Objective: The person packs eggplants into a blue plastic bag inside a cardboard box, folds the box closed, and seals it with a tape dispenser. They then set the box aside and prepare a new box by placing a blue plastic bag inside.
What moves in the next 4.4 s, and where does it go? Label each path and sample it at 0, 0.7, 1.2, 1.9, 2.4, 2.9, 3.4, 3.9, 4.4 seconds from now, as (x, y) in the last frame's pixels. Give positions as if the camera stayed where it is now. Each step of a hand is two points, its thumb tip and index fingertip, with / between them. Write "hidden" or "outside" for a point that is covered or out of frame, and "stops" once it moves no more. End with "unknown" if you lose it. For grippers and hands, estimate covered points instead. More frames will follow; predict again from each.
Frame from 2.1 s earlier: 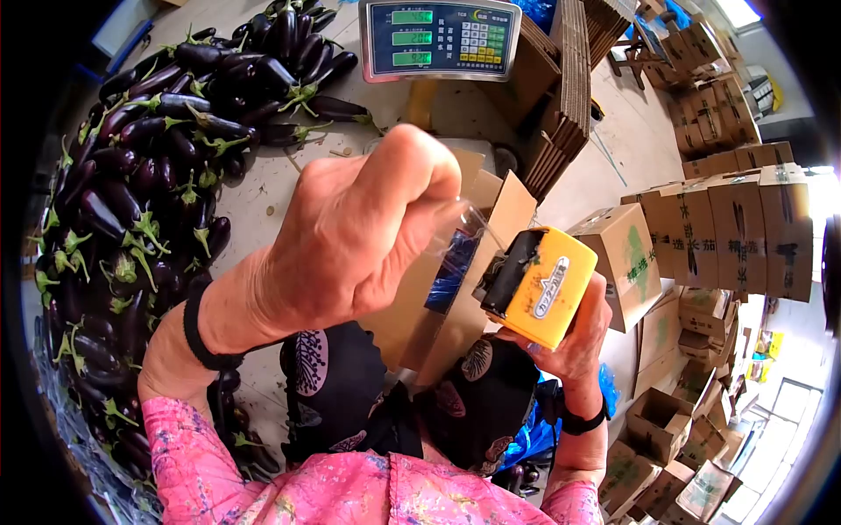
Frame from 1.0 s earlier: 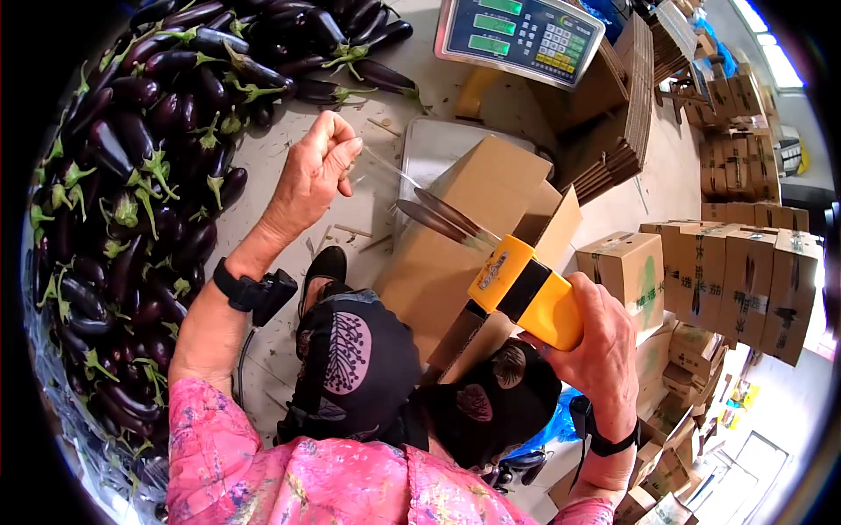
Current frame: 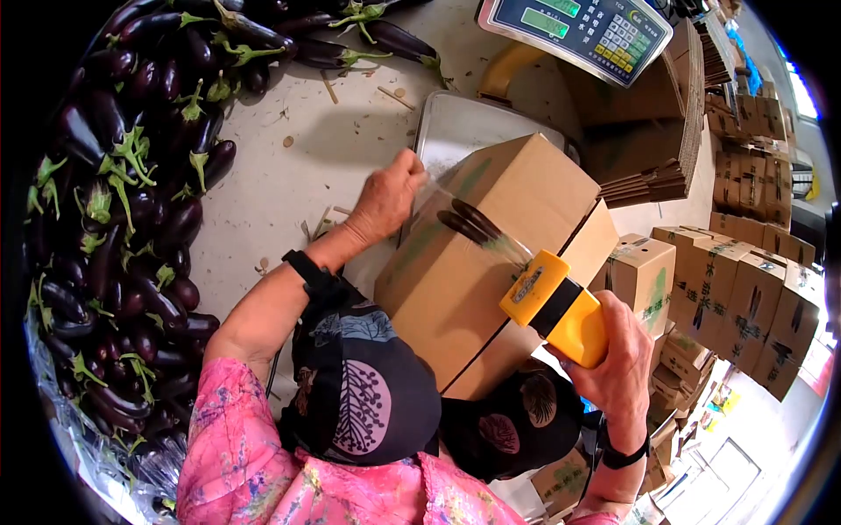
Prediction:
yellow tape dispenser: (556, 307) (560, 313) (559, 313) (554, 312) (560, 312) (577, 337) (553, 318) (594, 327) (496, 216)
filled cardboard box with blue liner: (493, 262) (490, 260) (489, 257) (518, 290) (521, 284) (513, 290) (537, 278) (511, 262) (488, 235)
left hand: (421, 174)/(415, 170) (429, 206)/(427, 195) (451, 185)/(455, 169) (606, 201)/(621, 158) (587, 212)/(587, 192) (583, 210)/(580, 192) (523, 139)/(524, 108) (491, 229)/(492, 228) (487, 140)/(462, 119)
right hand: (561, 346)/(594, 299) (560, 353)/(594, 298) (563, 347)/(596, 301) (566, 359)/(600, 301) (566, 357)/(604, 306) (583, 363)/(612, 329) (549, 332)/(569, 308) (589, 351)/(618, 330) (514, 263)/(546, 221)

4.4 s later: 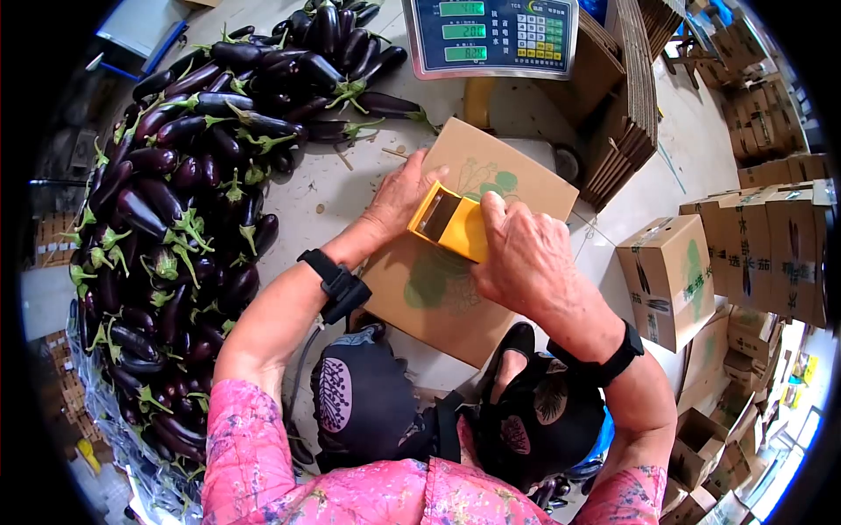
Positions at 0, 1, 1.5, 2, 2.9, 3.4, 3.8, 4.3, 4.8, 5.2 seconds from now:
yellow tape dispenser: (453, 222) (548, 290) (540, 269) (457, 224) (575, 321) (550, 298) (523, 268) (665, 258) (573, 262) (647, 304)
filled cardboard box with blue liner: (467, 243) (454, 248) (483, 253) (449, 233) (430, 226) (430, 225) (436, 223) (519, 275) (458, 273) (499, 256)
left hand: (443, 166)/(431, 156) (432, 174)/(448, 191) (439, 186)/(444, 194) (448, 149)/(433, 132) (432, 143)/(415, 132) (427, 143)/(410, 135) (433, 144)/(425, 129) (520, 257)/(531, 193) (403, 236)/(418, 246) (448, 178)/(441, 149)
right hand: (482, 257)/(498, 214) (551, 306)/(566, 283) (562, 305)/(585, 276) (500, 261)/(513, 225) (571, 336)/(592, 318) (559, 318)/(574, 306) (536, 289)/(547, 276) (676, 258)/(659, 240) (574, 257)/(565, 238) (667, 318)/(637, 265)

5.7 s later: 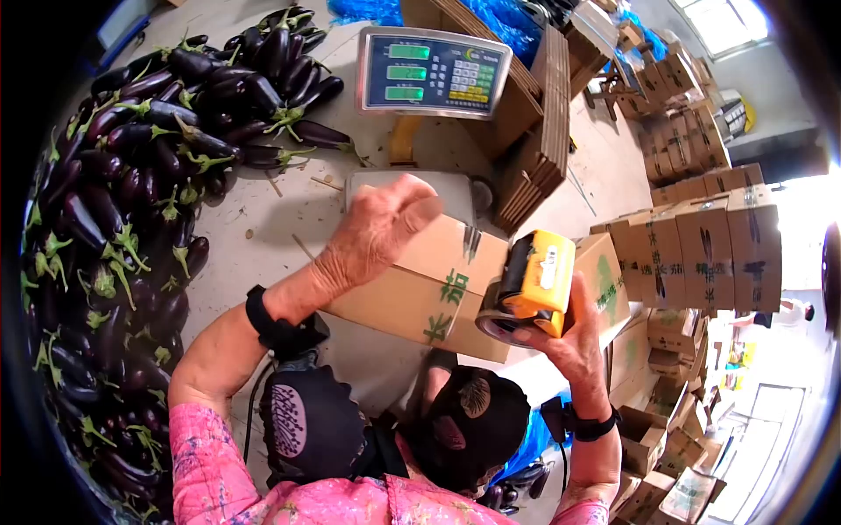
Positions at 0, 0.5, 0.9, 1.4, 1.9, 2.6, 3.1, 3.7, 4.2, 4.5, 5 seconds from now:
yellow tape dispenser: (531, 285) (464, 253) (434, 258) (437, 264) (430, 261) (435, 263) (455, 271) (415, 263) (548, 319) (538, 317) (495, 336)
filled cardboard box with blue liner: (420, 282) (420, 282) (420, 282) (420, 282) (420, 282) (420, 282) (420, 282) (398, 279) (432, 277) (438, 279) (414, 288)
left hand: (446, 218)/(433, 202) (398, 215)/(409, 235) (293, 196)/(296, 211) (258, 212)/(260, 222) (297, 224)/(294, 233) (346, 247)/(348, 244) (354, 227)/(346, 206) (387, 207)/(372, 172) (376, 200)/(372, 178) (382, 200)/(379, 179) (393, 220)/(403, 184)
right hand: (508, 331)/(540, 275) (442, 297)/(475, 237) (420, 293)/(447, 244) (423, 294)/(443, 248) (418, 285)/(433, 246) (413, 284)/(425, 239) (432, 287)/(436, 239) (422, 287)/(439, 243) (555, 334)/(574, 306) (542, 333)/(560, 308) (496, 344)/(511, 325)

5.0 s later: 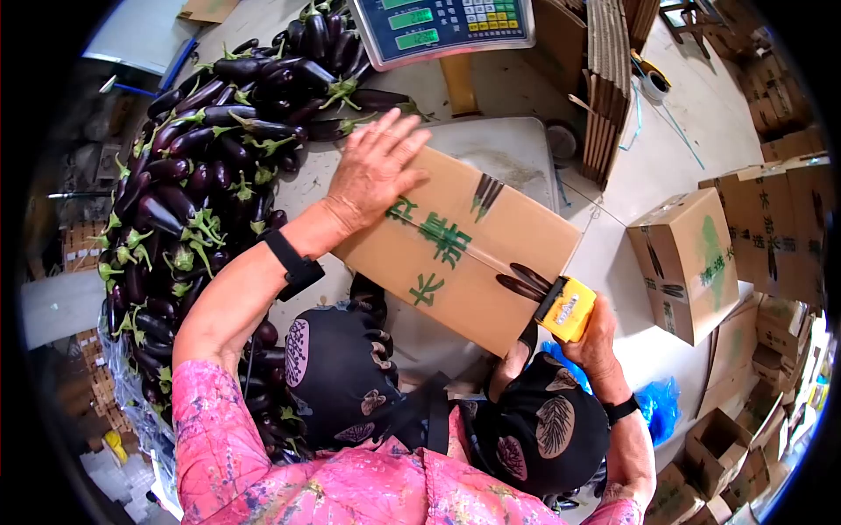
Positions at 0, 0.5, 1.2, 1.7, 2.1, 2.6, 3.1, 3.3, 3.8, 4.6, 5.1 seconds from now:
yellow tape dispenser: (568, 308) (576, 306) (573, 317) (567, 285) (581, 302) (589, 330) stops
filled cardboard box with blue liner: (453, 247) (440, 235) (458, 247) (451, 240) (444, 238) (481, 250) (479, 264) (542, 276) (747, 284) (729, 269) (729, 269)
left hand: (418, 172)/(422, 131) (527, 252)/(545, 193) (523, 251)/(556, 199) (525, 248)/(556, 199) (363, 106)/(381, 98) (364, 176)/(404, 190) (381, 165)/(419, 179) (443, 128)/(479, 148) (746, 225)/(725, 222) (648, 122)/(665, 83) (662, 119)/(667, 81)
right hand: (560, 320)/(580, 297) (554, 311)/(579, 294) (578, 333)/(597, 325) (565, 287)/(564, 274) (580, 295)/(600, 281) (596, 237)/(564, 219) (569, 261)/(539, 257) (630, 290)/(593, 283) (754, 365)/(750, 338) (667, 341)/(657, 336) (594, 310)/(584, 308)

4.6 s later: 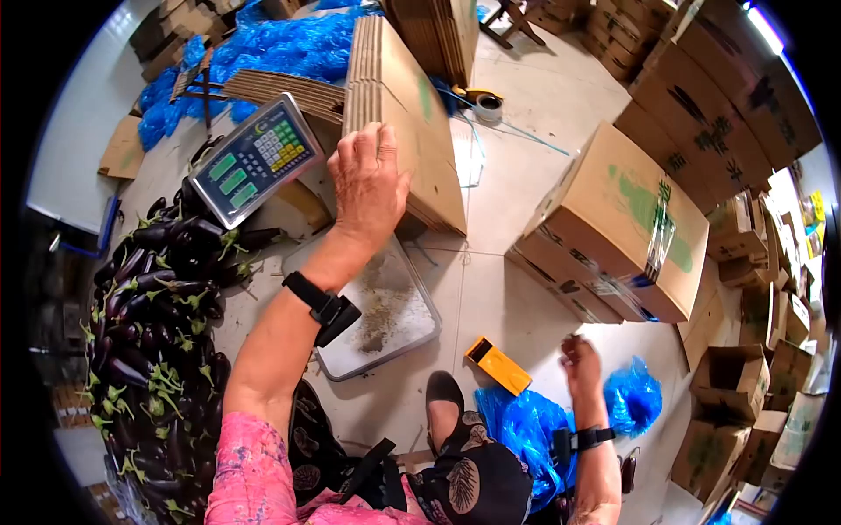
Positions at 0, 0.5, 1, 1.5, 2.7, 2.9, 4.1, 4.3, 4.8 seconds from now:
empty folding cardboard box: (420, 125) (427, 119) (310, 277) (290, 350) (308, 355) (291, 362) (306, 348) (312, 347) (325, 347)
left hand: (406, 176)/(397, 134) (417, 165)/(404, 128) (145, 294)/(146, 272) (139, 274)/(121, 258) (191, 349)/(179, 328) (213, 376)/(196, 350) (159, 320)/(189, 296) (184, 318)/(207, 297) (203, 304)/(211, 298)
right hand: (583, 337)/(572, 337) (469, 351)/(465, 353) (411, 265)/(427, 165) (258, 459)/(261, 448) (282, 374)/(288, 362) (220, 392)/(183, 376) (261, 437)/(251, 360) (259, 434)/(249, 360) (342, 333)/(346, 297)

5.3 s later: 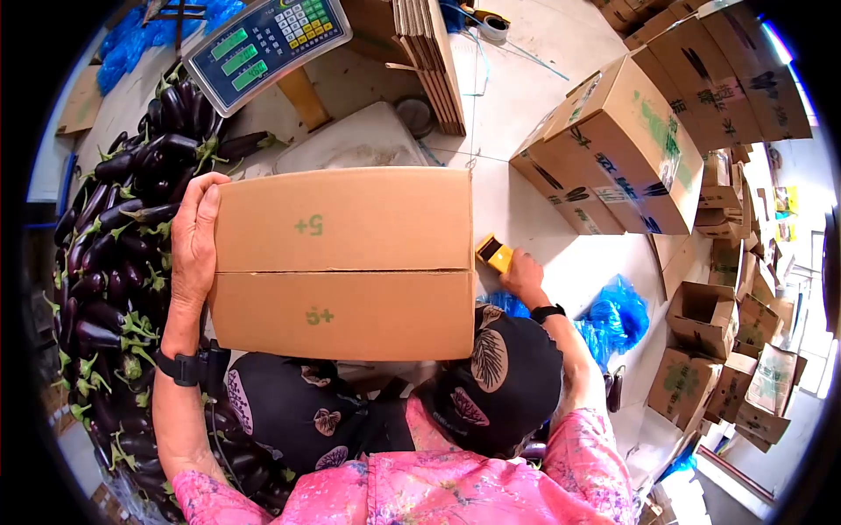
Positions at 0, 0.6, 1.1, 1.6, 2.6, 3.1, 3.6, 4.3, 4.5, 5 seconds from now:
yellow tape dispenser: (497, 255) (530, 193) (188, 284) (187, 308) (215, 301) (219, 288) (208, 299) (206, 303) (236, 316) (504, 288)
empty folding cardboard box: (342, 265) (358, 244) (346, 251) (353, 244) (353, 244) (353, 244) (353, 244) (309, 263) (308, 273) (322, 269)
left hand: (214, 187)/(228, 186) (206, 197)/(216, 188) (168, 216)/(172, 201) (163, 279)/(193, 288) (158, 250)/(172, 262) (259, 249)/(257, 241) (239, 235)/(249, 231) (225, 206)/(208, 180) (221, 210)/(203, 183) (223, 205)/(203, 174)
right hand: (503, 270)/(516, 257) (523, 261)/(558, 135) (278, 313)/(253, 225) (272, 326)/(236, 248) (292, 324)/(268, 247) (288, 312)/(264, 245) (282, 313)/(250, 255) (278, 314)/(254, 253) (327, 327)/(289, 263) (535, 303)/(545, 253)

